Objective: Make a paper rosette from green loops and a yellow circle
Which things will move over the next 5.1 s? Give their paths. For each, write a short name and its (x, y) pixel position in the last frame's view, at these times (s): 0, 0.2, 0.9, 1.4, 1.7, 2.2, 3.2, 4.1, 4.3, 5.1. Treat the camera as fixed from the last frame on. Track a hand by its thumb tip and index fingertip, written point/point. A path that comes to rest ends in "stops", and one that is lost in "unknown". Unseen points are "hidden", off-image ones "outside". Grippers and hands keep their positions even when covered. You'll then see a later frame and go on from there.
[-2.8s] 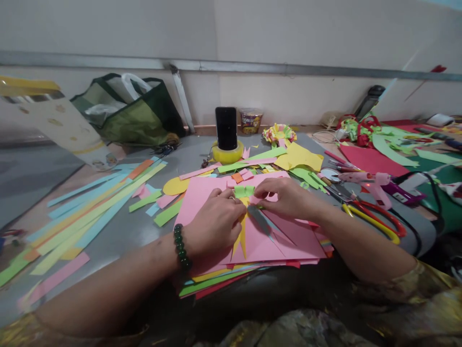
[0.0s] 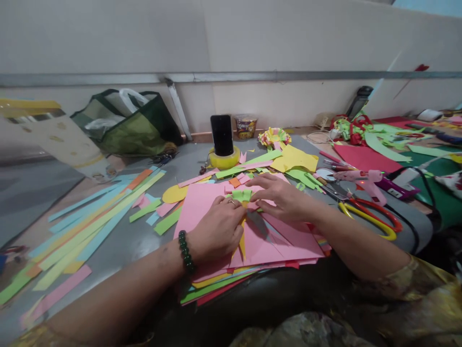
green paper rosette with ribbon tails: (243, 200) (243, 199) (241, 199) (241, 200) (242, 199) (242, 200) (250, 204) (248, 212) (246, 213) (249, 219)
pink paper loop: (253, 205) (253, 206) (252, 204) hidden hidden hidden (255, 210) (254, 217) (252, 217) (256, 225)
left hand: (239, 223)/(245, 223) (239, 223)/(244, 223) (240, 225)/(244, 227) (240, 225)/(245, 225) (239, 226)/(244, 226) (239, 226)/(244, 225) (240, 218)/(237, 227) (244, 220)/(242, 228) (244, 220)/(243, 224) (252, 247)/(245, 226)
right hand: (254, 202)/(247, 208) (251, 205)/(252, 207) (257, 196)/(251, 203) (250, 206)/(245, 211) (250, 205)/(242, 211) (249, 204)/(246, 209) (261, 189)/(250, 183) (355, 125)/(342, 135) unknown

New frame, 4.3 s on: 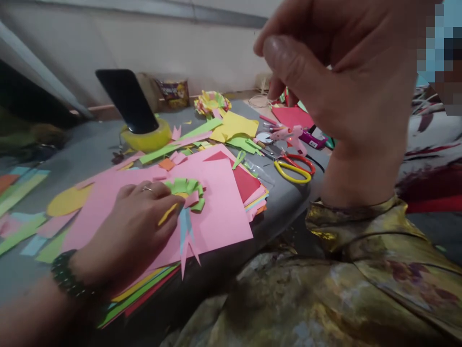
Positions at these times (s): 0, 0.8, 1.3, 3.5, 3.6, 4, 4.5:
green paper rosette with ribbon tails: (183, 197) (186, 202) (183, 206) (185, 203) stops
pink hot glue gun: (289, 134) hidden hidden (207, 188) (209, 188) (201, 184) (197, 186)
pink paper loop: (192, 200) (196, 206) (198, 208) (193, 212) stops
left hand: (179, 206)/(185, 209) (193, 231)/(183, 212) (170, 206)/(170, 206) (178, 232)/(181, 238) (179, 232)/(180, 239) (177, 232)/(196, 228) (178, 232)/(201, 222)

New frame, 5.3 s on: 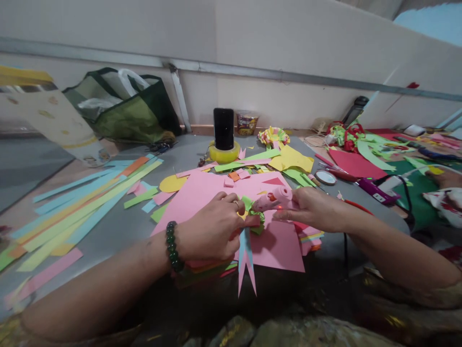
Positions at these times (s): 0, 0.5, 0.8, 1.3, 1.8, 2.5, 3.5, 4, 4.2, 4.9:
pink hot glue gun: (275, 200) (277, 200) (289, 198) (359, 170) (350, 179) (355, 181) stops
pink paper loop: (244, 174) (244, 174) (244, 174) (244, 174) (244, 174) (244, 174) (246, 174) (251, 173) (242, 176) (320, 115)
orange paper loop: (234, 176) (234, 176) (234, 176) (234, 176) (234, 176) (234, 176) (234, 176) (247, 179) (232, 185) (207, 181)
left hand: (240, 234)/(260, 230) (241, 233)/(257, 231) (239, 232)/(251, 234) (240, 231)/(243, 239) (237, 233)/(238, 240) (239, 237)/(233, 236) (238, 236)/(232, 234) (241, 195)/(242, 171) (241, 191)/(241, 168) (192, 178)/(196, 182)
right hand: (270, 215)/(301, 214) (270, 218)/(308, 211) (282, 212)/(308, 218) (337, 176)/(356, 194) (338, 184)/(351, 198) (282, 219)/(272, 222) (252, 173)/(247, 174) (251, 179)/(250, 177) (242, 184)/(241, 180) (321, 117)/(327, 115)

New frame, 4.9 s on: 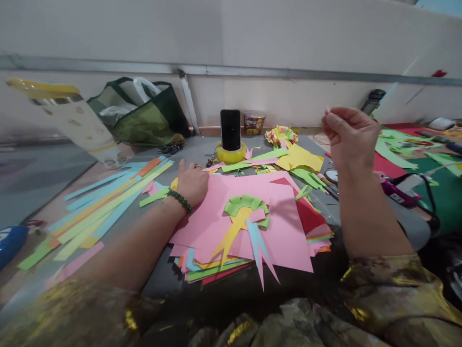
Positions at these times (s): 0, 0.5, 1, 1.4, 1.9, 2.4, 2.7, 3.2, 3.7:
pink paper loop: (328, 113) (257, 197) (254, 207) stops
orange paper loop: (214, 181) (196, 179) stops
left hand: (200, 178)/(204, 182) (234, 200)/(235, 204) (243, 210)/(243, 214) (244, 213)/(245, 219) (249, 211)/(244, 220) (245, 216)/(240, 222) (251, 213)/(246, 218) (249, 214)/(244, 219) (249, 213)/(243, 216)
right hand: (328, 114)/(335, 113) (260, 199)/(256, 198) (259, 208)/(251, 213) (259, 206)/(249, 213) (260, 194)/(254, 196) (258, 201)/(265, 207) (257, 202)/(260, 207) (260, 197)/(258, 200) (261, 205)/(250, 214)

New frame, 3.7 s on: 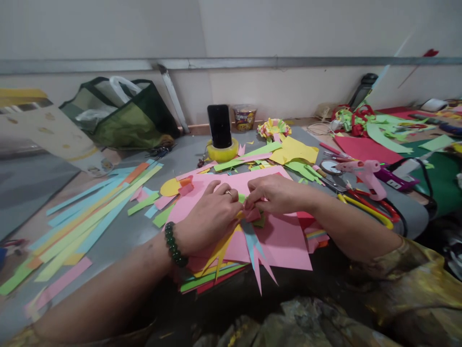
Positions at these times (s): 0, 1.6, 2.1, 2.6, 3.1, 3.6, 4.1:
pink hot glue gun: (363, 170) (341, 182) (443, 146) (354, 172) (275, 194) (273, 191) (272, 188)
pink paper loop: hidden (251, 213) (252, 218) (254, 221) stops
pink paper loop: (249, 205) (251, 205) (255, 209) (257, 214) stops
left hand: (243, 213)/(238, 216) (245, 242)/(242, 231) (234, 235)/(238, 239) (237, 230)/(238, 236) (239, 233)/(242, 234) (239, 234)/(245, 233) (240, 233)/(247, 233)
right hand: (256, 203)/(245, 214) (348, 189)/(353, 197) (402, 157)/(403, 175) unknown

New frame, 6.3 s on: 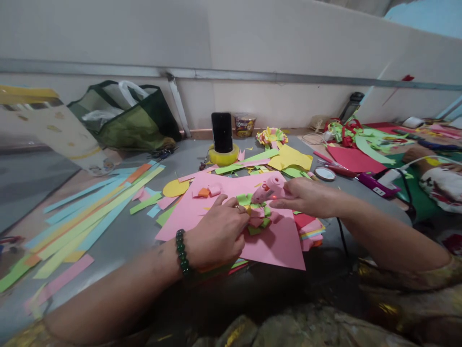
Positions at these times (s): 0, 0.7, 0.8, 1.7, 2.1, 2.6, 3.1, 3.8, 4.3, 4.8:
pink hot glue gun: (270, 189) (290, 184) (297, 182) (364, 174) (360, 177) (360, 177) (360, 177) (360, 177) (360, 177) hidden
pink paper loop: (214, 189) (214, 189) (214, 189) (214, 189) (214, 189) (214, 189) (214, 189) (232, 160) (225, 165) (391, 57)
orange paper loop: (204, 192) (204, 192) (204, 192) (204, 192) (204, 192) (204, 192) (204, 192) (226, 165) (219, 179) hidden
left hand: (241, 233)/(251, 232) (240, 231)/(245, 235) (239, 231)/(243, 235) (237, 230)/(242, 233) (239, 231)/(242, 233) (238, 231)/(243, 233) (244, 231)/(245, 231) (224, 187)/(225, 178) (222, 176)/(225, 182) (201, 180)/(206, 182)
right hand: (266, 205)/(300, 203) (284, 196)/(298, 204) (289, 195)/(288, 200) (342, 182)/(365, 190) (353, 189)/(377, 197) (294, 175)/(287, 181) (231, 183)/(225, 183) (222, 161)/(227, 169) (219, 168)/(221, 168) (370, 60)/(369, 64)

